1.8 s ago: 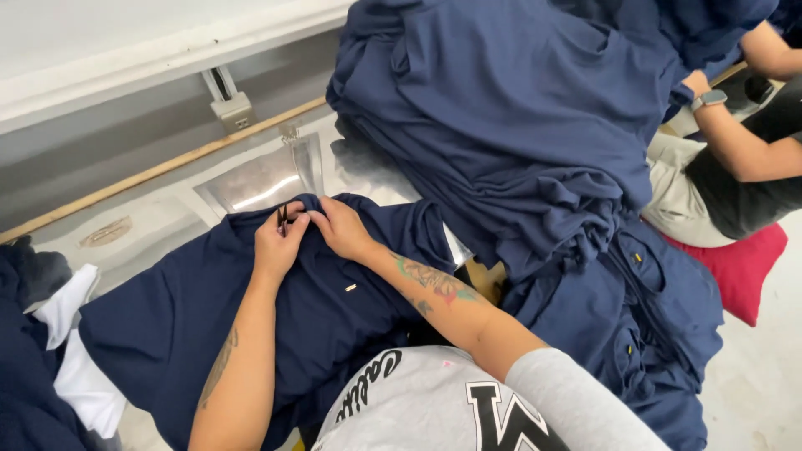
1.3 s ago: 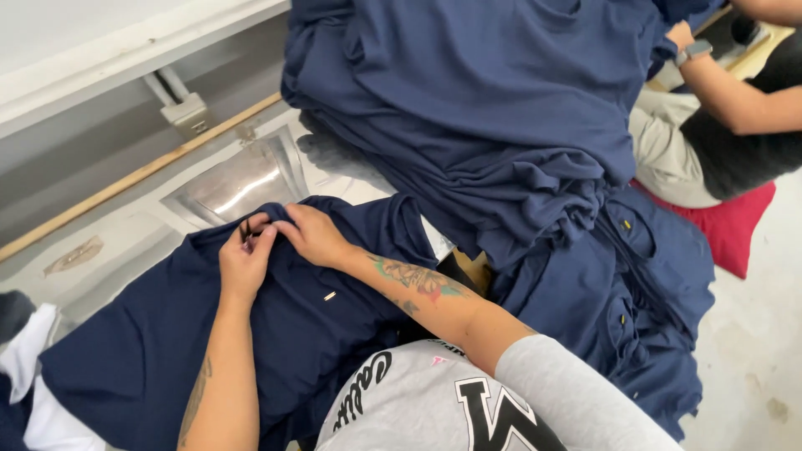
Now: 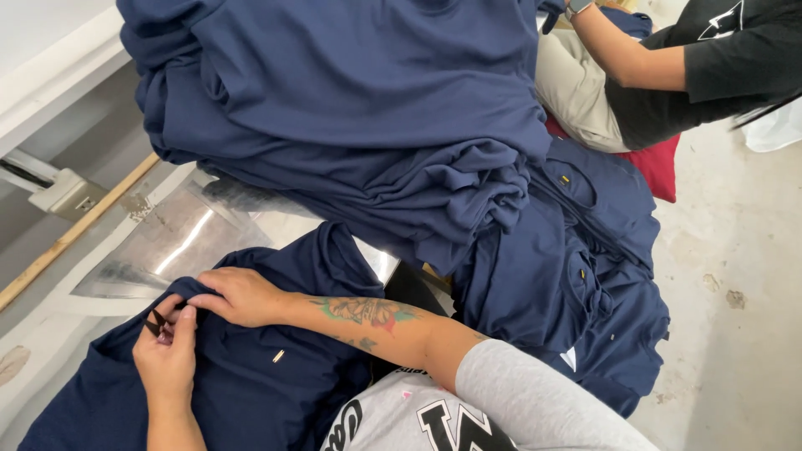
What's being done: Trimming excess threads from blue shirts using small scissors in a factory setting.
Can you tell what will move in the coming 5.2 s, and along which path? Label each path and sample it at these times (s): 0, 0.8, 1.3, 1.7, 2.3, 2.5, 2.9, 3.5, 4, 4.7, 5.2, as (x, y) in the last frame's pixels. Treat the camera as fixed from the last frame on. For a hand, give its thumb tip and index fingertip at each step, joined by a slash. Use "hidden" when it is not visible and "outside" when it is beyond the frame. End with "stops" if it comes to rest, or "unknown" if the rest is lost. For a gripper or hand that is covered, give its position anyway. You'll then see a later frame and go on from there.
navy blue T-shirt: (213, 378) (212, 386) (212, 386) (213, 388) (213, 389) (214, 390) (215, 394) (215, 404) (218, 398) (220, 403) (222, 396)
right hand: (191, 301)/(217, 300) (192, 295)/(217, 299) (194, 298)/(213, 298) (195, 297)/(216, 298) (193, 297)/(216, 299) (191, 300)/(211, 297) (190, 299)/(207, 294) (182, 287)/(188, 287) (184, 296)/(193, 295) (181, 297)/(203, 306) (171, 285)/(193, 297)

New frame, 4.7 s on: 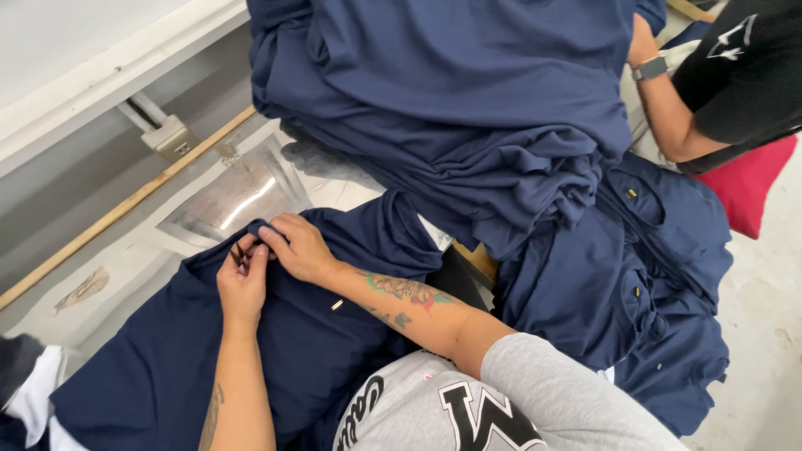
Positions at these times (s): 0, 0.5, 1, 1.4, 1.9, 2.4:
navy blue T-shirt: (276, 333) (277, 329) (268, 326) (270, 323) (270, 293) (291, 269)
small pink-handled thread snips: (241, 258) (244, 261) (237, 257) (238, 247) (222, 247) (255, 216)
left hand: (263, 248)/(259, 236) (267, 252)/(255, 236) (260, 243)/(243, 218) (257, 238)/(239, 212) (236, 234)/(234, 215) (262, 220)/(245, 202)
right hand: (259, 232)/(275, 245) (253, 220)/(268, 235) (237, 201)/(251, 215) (223, 193)/(246, 208) (211, 176)/(224, 189) (224, 155)/(229, 172)

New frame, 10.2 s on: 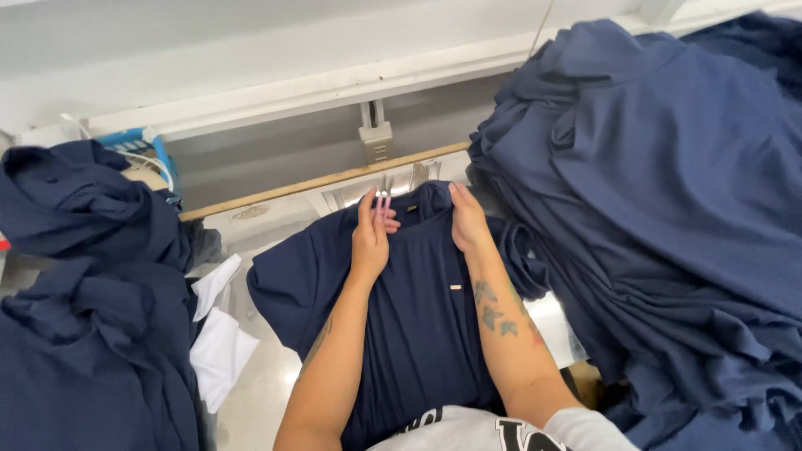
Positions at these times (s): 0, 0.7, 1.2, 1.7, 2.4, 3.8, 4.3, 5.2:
small pink-handled thread snips: (382, 207) (392, 204) (404, 193) (396, 199) (414, 210) (410, 204) stops
left hand: (377, 217)/(373, 193) (407, 209)/(407, 202) (415, 198)/(415, 196) (404, 202)/(404, 197) (428, 203)/(423, 190) (430, 208)/(424, 195) (432, 205)/(429, 200) (425, 205)/(423, 201)
right hand: (453, 188)/(452, 182) (433, 196)/(428, 191) (430, 200)/(424, 201) (437, 198)/(429, 196) (442, 199)/(441, 208) (436, 191)/(434, 198) stops

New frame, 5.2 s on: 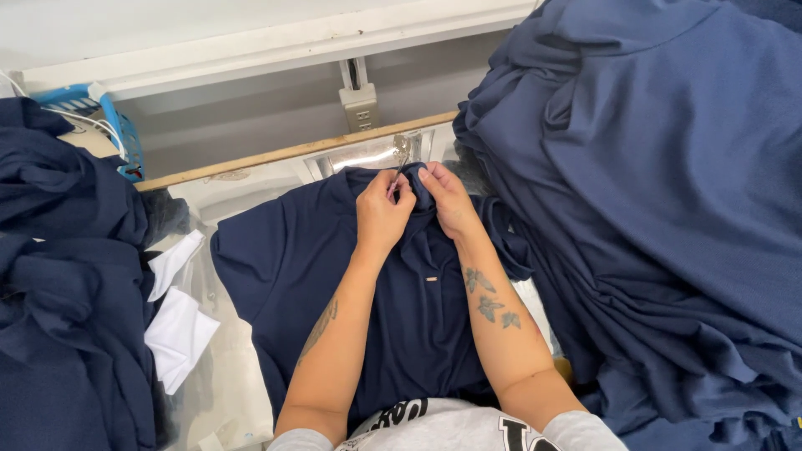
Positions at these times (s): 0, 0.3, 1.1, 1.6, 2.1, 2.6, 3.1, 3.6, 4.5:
navy blue T-shirt: (380, 298) (380, 298) (398, 284) (392, 300) (386, 301) stops
small pink-handled thread snips: (396, 184) (399, 191) (390, 179) (384, 184) (390, 182) (404, 183) (404, 191) (404, 195) (404, 199)
left hand: (406, 186)/(404, 182) (409, 187)/(408, 182) (405, 188)/(406, 176) (408, 186)/(396, 171) (408, 187)/(406, 177) (422, 184)/(406, 157) (406, 199)/(411, 180) (404, 202)/(410, 189) (404, 203)/(411, 196)
right hand: (420, 169)/(418, 177) (419, 172)/(416, 175) (434, 178)/(426, 177) (417, 185)/(413, 173) (414, 189)/(413, 175) (421, 177)/(424, 169) (416, 185)/(417, 176) (416, 195)/(416, 185) (414, 200)/(413, 190)

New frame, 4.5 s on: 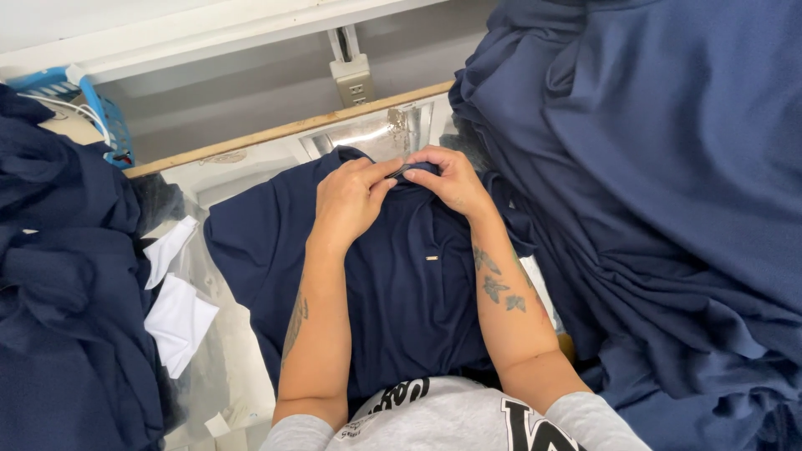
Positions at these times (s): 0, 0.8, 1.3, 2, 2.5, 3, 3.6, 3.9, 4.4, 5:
navy blue T-shirt: (375, 279) (375, 279) (375, 278) (377, 280) (382, 281) (397, 263) (394, 263) (380, 270) stops
small pink-handled thread snips: (391, 174) (390, 163) (393, 164) (382, 161) (395, 170) (366, 170) (380, 166) (364, 162) (377, 156) (392, 168)
left hand: (391, 179)/(399, 170) (402, 167)/(400, 159) (405, 161)/(402, 156) (395, 161)/(394, 159) (400, 165)/(400, 162) (374, 164)/(378, 166) (403, 171)/(404, 160) (384, 162)/(378, 156) (398, 165)/(395, 154) (397, 173)/(405, 152)
right hand: (403, 175)/(401, 165) (401, 166)/(404, 154) (407, 157)/(408, 150) (404, 157)/(407, 151) (402, 162)/(404, 157) (414, 163)/(418, 158) (423, 160)/(415, 164) (403, 167)/(400, 159) (397, 163)/(398, 154) (409, 162)/(405, 157)

